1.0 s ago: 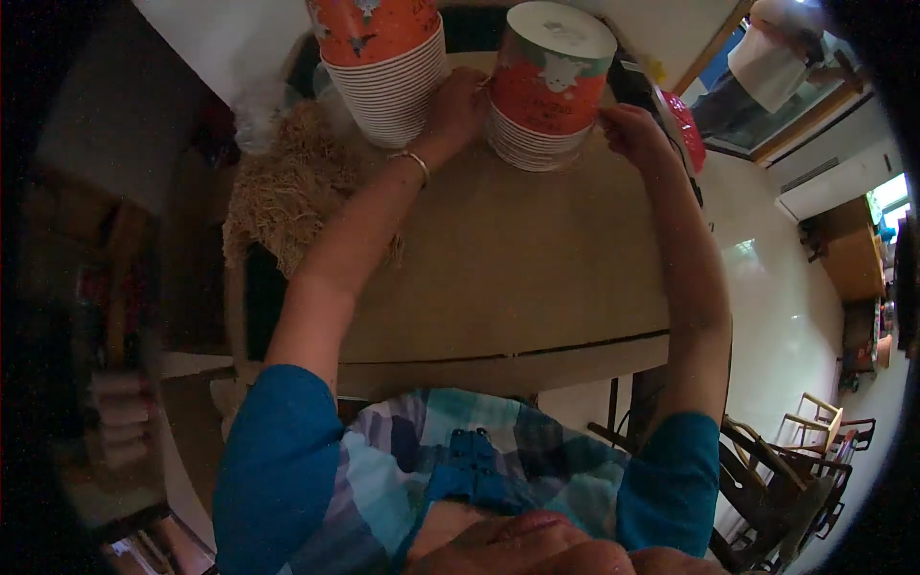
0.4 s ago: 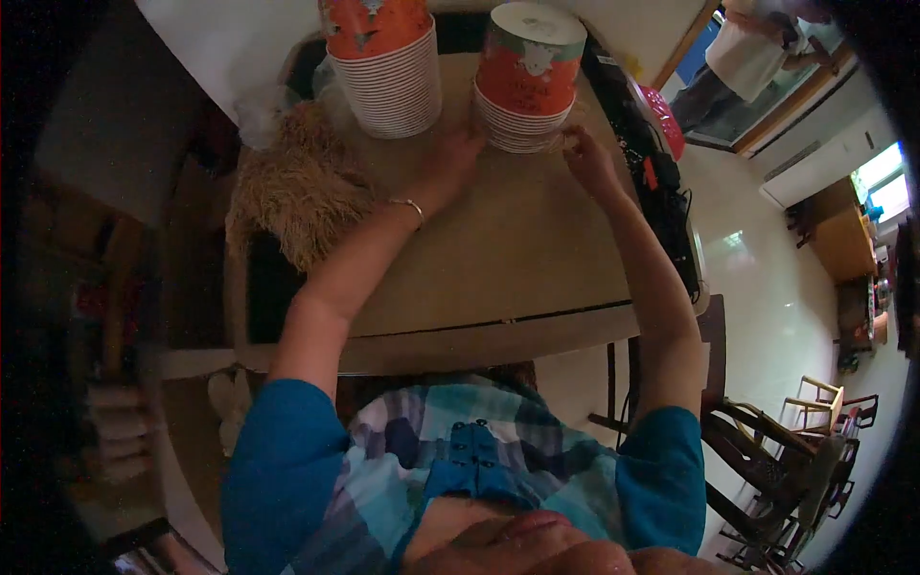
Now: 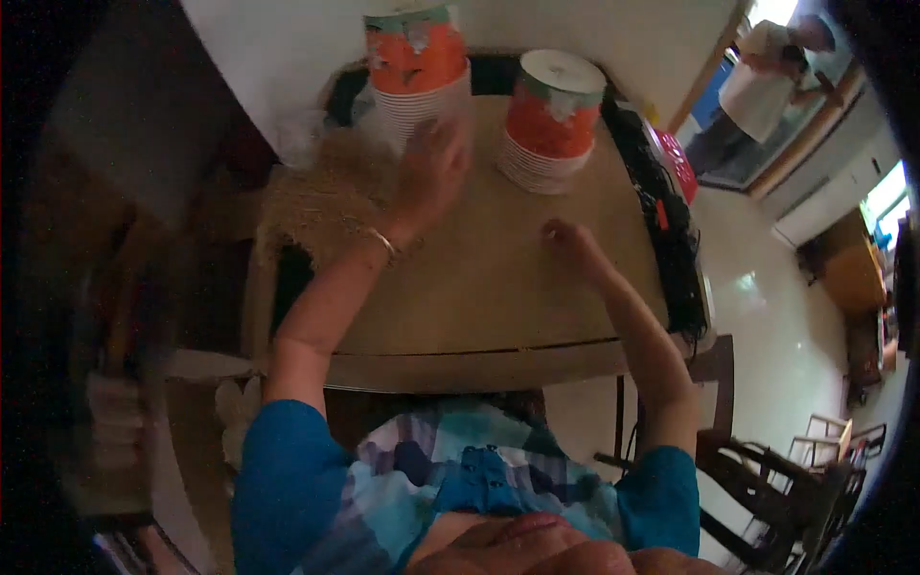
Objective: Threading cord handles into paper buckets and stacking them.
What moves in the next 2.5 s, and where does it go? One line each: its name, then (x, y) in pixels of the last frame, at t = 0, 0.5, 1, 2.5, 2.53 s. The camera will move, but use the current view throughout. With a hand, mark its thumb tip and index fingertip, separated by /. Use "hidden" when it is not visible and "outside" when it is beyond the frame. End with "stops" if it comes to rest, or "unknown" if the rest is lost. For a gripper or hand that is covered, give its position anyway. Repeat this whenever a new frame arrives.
orange and green paper bucket: (414, 47) (409, 45) (404, 47) (503, 227) (506, 226)
left hand: (459, 152)/(463, 125) (428, 13)/outside (397, 33)/outside (510, 303)/(536, 293) (510, 301)/(537, 292)
right hand: (546, 233)/(544, 227) (471, 186)/(476, 159) (419, 22)/outside (564, 158)/(511, 172) (570, 161)/(517, 172)

